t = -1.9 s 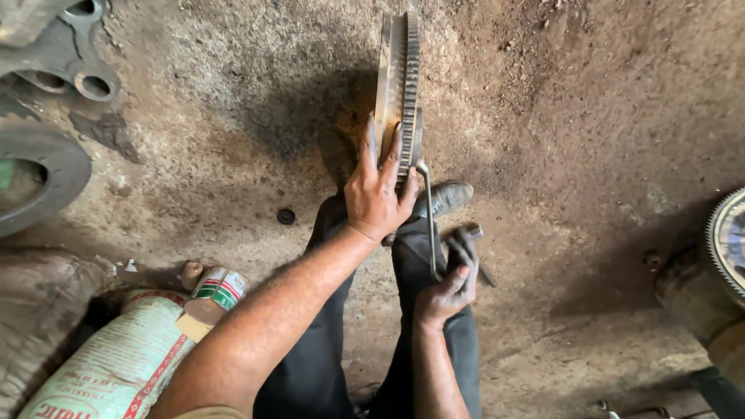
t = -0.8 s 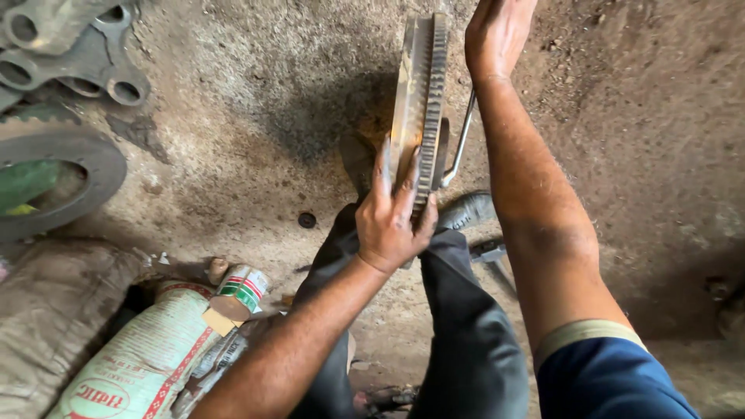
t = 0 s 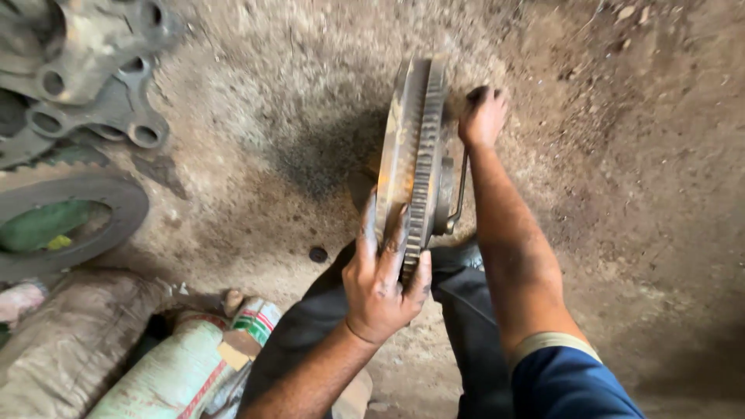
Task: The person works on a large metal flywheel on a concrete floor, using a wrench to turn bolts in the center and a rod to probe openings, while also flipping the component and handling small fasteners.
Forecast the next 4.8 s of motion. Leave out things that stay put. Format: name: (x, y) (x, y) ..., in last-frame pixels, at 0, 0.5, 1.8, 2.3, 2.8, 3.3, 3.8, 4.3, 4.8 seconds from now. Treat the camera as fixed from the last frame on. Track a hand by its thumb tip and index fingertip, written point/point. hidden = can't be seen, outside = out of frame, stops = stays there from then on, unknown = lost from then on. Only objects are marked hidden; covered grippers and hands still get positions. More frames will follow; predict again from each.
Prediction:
large toothed metal flywheel: (412, 169) (417, 174) (419, 173) (413, 203) (445, 177) (453, 175) (453, 182) (460, 181) (463, 190)
left hand: (423, 253)/(401, 206) (426, 248)/(402, 203) (420, 279)/(389, 239) (339, 269)/(329, 236) (396, 229)/(395, 212) (395, 229)/(394, 213) (388, 233)/(390, 216) (399, 234)/(400, 221) (395, 237)/(398, 221)
right hand: (467, 102)/(470, 95) (465, 145)/(466, 127) (444, 243)/(441, 229) (458, 245)/(459, 234) (473, 234)/(477, 223) (487, 245)/(492, 235) (498, 254)/(503, 243) stops

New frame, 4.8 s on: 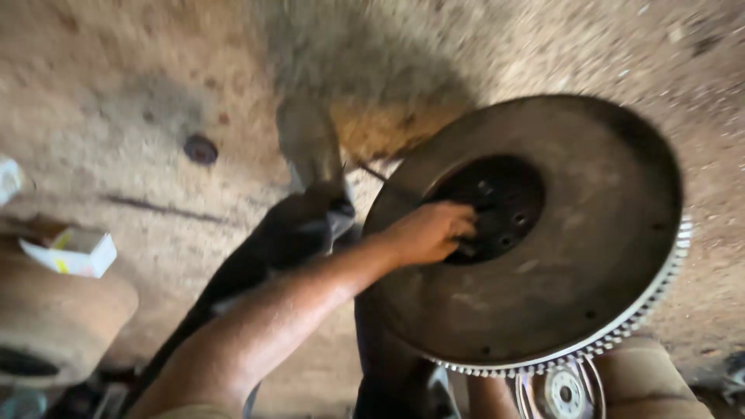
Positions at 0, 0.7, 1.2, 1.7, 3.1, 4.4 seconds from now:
large toothed metal flywheel: (526, 233) (523, 217) (521, 220) (518, 222) (519, 223) (513, 220)
dark metal rod tool: (398, 189) (401, 183) (396, 182) (401, 183) (385, 183) (362, 201)
left hand: (454, 244)/(476, 233) (448, 236)/(475, 219) (458, 236)/(472, 223) (456, 234)/(467, 215) (454, 230)/(447, 221) (448, 239)/(451, 217)
right hand: (484, 285)/(476, 272) (481, 278)/(473, 266) (483, 284)/(475, 273) (476, 279)/(469, 268) (483, 285)/(478, 273) (476, 266)/(473, 254)

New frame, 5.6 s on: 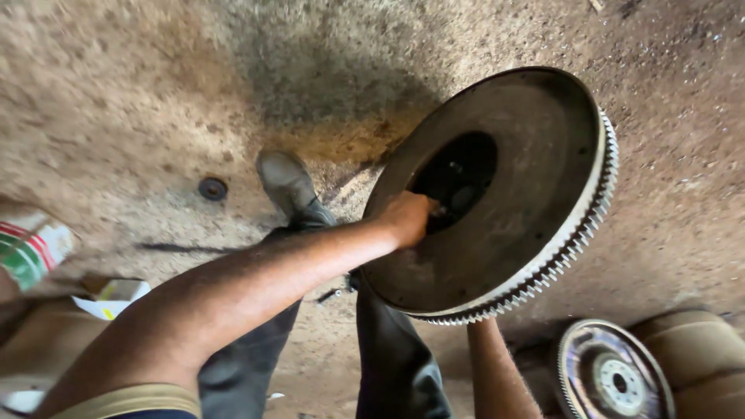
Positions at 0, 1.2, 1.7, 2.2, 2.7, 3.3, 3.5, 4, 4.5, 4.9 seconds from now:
large toothed metal flywheel: (489, 196) (465, 177) (466, 177) (468, 177) (461, 178) (450, 172) (451, 174) (465, 173) (460, 172) (453, 165)
left hand: (418, 220)/(440, 205) (435, 210)/(431, 200) (428, 207)/(427, 199) (430, 208)/(434, 195) (426, 207)/(435, 193) (410, 204)/(417, 190) (408, 205)/(416, 191) (418, 208)/(435, 195) (432, 200)/(442, 200) (436, 206)/(455, 197)
right hand: (469, 252)/(465, 244) (444, 241)/(440, 232) (451, 239)/(444, 228) (448, 238)/(434, 233) (436, 240)/(428, 232) (416, 243)/(399, 233) (419, 238)/(403, 226) (423, 238)/(408, 227) (416, 240)/(402, 229) (406, 238)/(405, 230)

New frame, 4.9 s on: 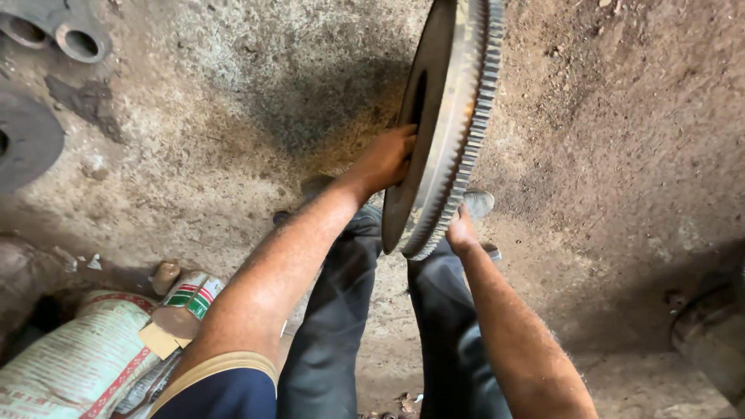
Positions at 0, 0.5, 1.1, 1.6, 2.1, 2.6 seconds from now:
large toothed metal flywheel: (442, 116) (442, 121) (435, 124) (435, 122) (451, 99) (445, 100)
left hand: (415, 159)/(429, 143) (415, 161)/(430, 144) (415, 161)/(427, 147) (416, 152)/(422, 133) (487, 142)/(441, 80) (477, 153)/(457, 99)
right hand: (446, 203)/(449, 198) (449, 199)/(446, 198) (451, 193)/(437, 198) (452, 191)/(440, 197) (440, 195)/(432, 191) (439, 196)/(429, 197)

